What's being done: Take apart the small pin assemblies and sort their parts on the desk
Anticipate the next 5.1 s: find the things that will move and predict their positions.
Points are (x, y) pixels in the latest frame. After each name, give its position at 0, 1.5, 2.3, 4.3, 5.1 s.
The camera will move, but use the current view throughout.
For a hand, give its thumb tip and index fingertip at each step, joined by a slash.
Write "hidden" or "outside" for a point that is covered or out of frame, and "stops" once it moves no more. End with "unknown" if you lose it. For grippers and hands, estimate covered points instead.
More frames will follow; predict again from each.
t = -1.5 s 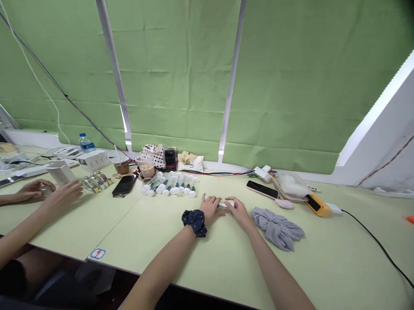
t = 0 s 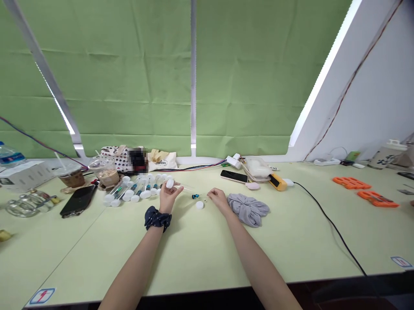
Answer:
clear tube with white end: (179, 189) (188, 183) (198, 176) hidden hidden
clear tube with white end: hidden hidden (195, 193) (176, 189) (170, 180)
white plastic cap: (200, 205) (219, 189) (219, 188) hidden hidden
white plastic cap: hidden hidden (206, 192) (218, 190) (216, 190)
left hand: (181, 188)/(175, 182) (188, 187)/(189, 183) (184, 191)/(186, 189) (177, 188)/(171, 186) (168, 192)/(165, 190)
right hand: (209, 193)/(209, 195) (214, 195)/(213, 191) (208, 187)/(204, 189) (215, 189)/(218, 189) (216, 193)/(216, 189)

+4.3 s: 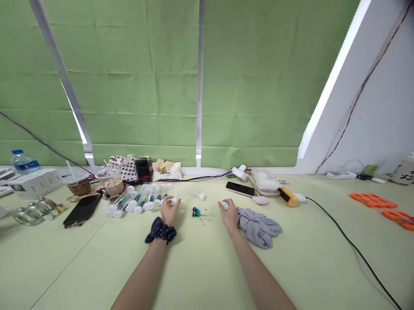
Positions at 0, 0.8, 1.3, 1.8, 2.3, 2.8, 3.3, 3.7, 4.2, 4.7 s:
clear tube with white end: (180, 201) (175, 191) hidden hidden hidden hidden hidden hidden hidden hidden
clear tube with white end: hidden (162, 198) (199, 204) (198, 206) (195, 204) (195, 207) (186, 207) (172, 201) (183, 194) hidden
white plastic cap: hidden hidden (213, 202) (214, 204) (216, 205) (213, 210) (214, 212) (218, 205) stops
black metal pin assembly: hidden hidden (196, 205) (197, 207) (189, 205) (190, 207) (194, 211) (196, 231) stops
left hand: (181, 200)/(175, 198) (172, 204)/(169, 202) (192, 204)/(191, 201) (191, 200)/(191, 208) (184, 198)/(185, 206) (186, 200)/(184, 209) (176, 195)/(176, 200) (168, 195)/(168, 195) (184, 203)/(183, 191) (172, 205)/(168, 201)
right hand: (221, 203)/(224, 202) (222, 207)/(222, 203) (216, 200)/(214, 201) (212, 204)/(210, 202) (213, 207)/(209, 203) (208, 209)/(204, 206) (206, 212)/(204, 212) (216, 203)/(211, 203) (221, 206)/(222, 204) (223, 207)/(220, 205)

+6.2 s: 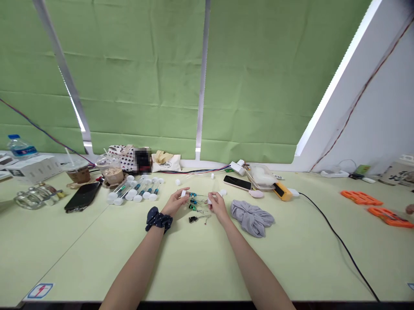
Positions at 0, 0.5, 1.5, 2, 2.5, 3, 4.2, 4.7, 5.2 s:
clear tube with white end: (196, 196) (189, 196) (177, 193) (182, 187) hidden hidden hidden hidden hidden
clear tube with white end: hidden hidden hidden hidden (151, 192) (192, 196) (185, 196) (173, 193) (179, 186)
white plastic cap: (210, 201) (207, 199) (208, 202) (214, 200) (221, 197) hidden hidden hidden hidden
white plastic cap: hidden hidden hidden hidden hidden (206, 197) (209, 200) (209, 202) (217, 199)
blue metal pin assembly: (193, 195) (186, 196) (187, 198) (188, 201) (188, 201) hidden hidden hidden hidden
left hand: (189, 196)/(190, 190) (182, 190)/(182, 196) (171, 187)/(171, 190) (182, 192)/(178, 185) (163, 196)/(159, 190) (186, 194)/(187, 193) (183, 189)/(180, 194) (169, 185)/(169, 189) (175, 188)/(172, 184)
right hand: (209, 194)/(208, 195) (205, 201)/(201, 197) (205, 206)/(203, 206) (208, 200)/(212, 198) (222, 201)/(220, 196) (211, 192)/(208, 193) (203, 198)/(200, 198) (206, 200)/(205, 205) (212, 200)/(216, 199)

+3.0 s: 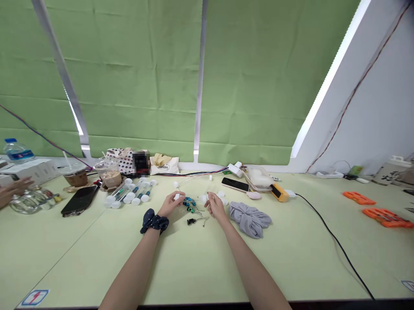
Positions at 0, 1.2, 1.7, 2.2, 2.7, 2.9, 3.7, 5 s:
clear tube with white end: (190, 198) (183, 199) (171, 195) (177, 189) (182, 185) hidden hidden hidden
clear tube with white end: hidden hidden hidden hidden hidden hidden (147, 194) (194, 198)
white plastic cap: (204, 199) (208, 202) (208, 204) (216, 201) (217, 199) hidden hidden hidden
left hand: (185, 197)/(185, 195) (181, 191)/(179, 197) (168, 187)/(167, 192) (174, 190)/(171, 187) (179, 198)/(182, 187) (182, 197)/(184, 191) (162, 198)/(157, 190) (189, 195)/(188, 202)
right hand: (209, 194)/(206, 195) (201, 200)/(199, 200) (204, 203)/(203, 207) (211, 202)/(214, 202) (217, 203)/(216, 197) (215, 204)/(211, 201) (208, 207)/(203, 205) (208, 196)/(205, 196)

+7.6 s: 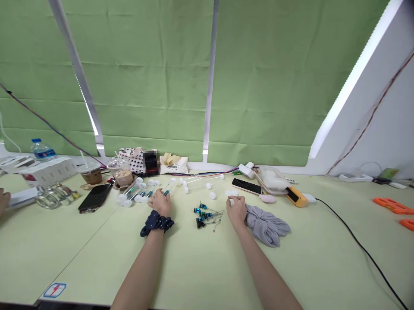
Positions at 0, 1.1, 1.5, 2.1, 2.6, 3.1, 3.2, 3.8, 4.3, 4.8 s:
clear tube with white end: (164, 193) (202, 198) (200, 200) (197, 194) (195, 191) (201, 190) (201, 190) hidden hidden hidden
clear tube with white end: hidden hidden hidden hidden hidden (148, 194) (148, 194) (200, 195) (205, 198) (198, 200)
white plastic cap: hidden (221, 202) (220, 204) (222, 204) (229, 202) (233, 201) hidden hidden hidden hidden
white plastic cap: hidden hidden hidden hidden hidden hidden hidden (212, 195) (220, 199) (218, 201)
blue metal pin assembly: (166, 193) (199, 198) (202, 199) (196, 210) (196, 210) (196, 210) (196, 210) hidden hidden hidden
left hand: (169, 193)/(164, 189) (198, 195)/(198, 201) (196, 194)/(195, 201) unknown
right hand: (230, 200)/(229, 198) (217, 199)/(215, 200) (216, 201)/(215, 204) (219, 202)/(219, 207) (226, 202)/(226, 199) (233, 206)/(229, 198) (232, 206)/(228, 198) (230, 193)/(226, 193) (220, 197)/(217, 200) (217, 199)/(214, 201)

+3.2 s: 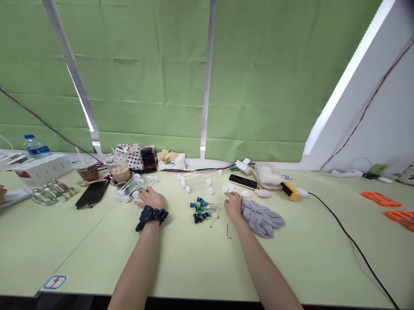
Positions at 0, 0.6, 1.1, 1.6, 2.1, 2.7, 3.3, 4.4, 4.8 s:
clear tube with white end: (146, 190) (196, 189) (201, 192) (195, 194) (189, 196) (171, 194) (156, 187) (163, 181) (163, 181)
clear tube with white end: hidden hidden hidden hidden hidden hidden hidden (151, 187) (199, 197)
white plastic cap: hidden (209, 190) (216, 194) (214, 196) (215, 199) (218, 202) (227, 195) (225, 194) hidden
blue metal pin assembly: hidden (194, 189) (200, 192) (190, 193) (194, 196) (194, 204) hidden hidden hidden
blue metal pin assembly: hidden hidden hidden hidden hidden hidden hidden (153, 186) (194, 197)
left hand: (159, 195)/(151, 188) (190, 192)/(188, 187) (194, 190)/(195, 194) (183, 188)/(185, 197) (184, 188)/(184, 197) (164, 183)/(168, 190) (157, 185)/(158, 189) (152, 188)/(150, 187) (190, 192)/(193, 192)
right hand: (228, 200)/(225, 193) (226, 187)/(222, 188) (216, 192)/(214, 194) (214, 194)/(211, 196) (213, 198)/(212, 201) (213, 205)/(215, 207) (223, 195)/(223, 194) (223, 195)/(221, 192) (218, 189)/(214, 194)

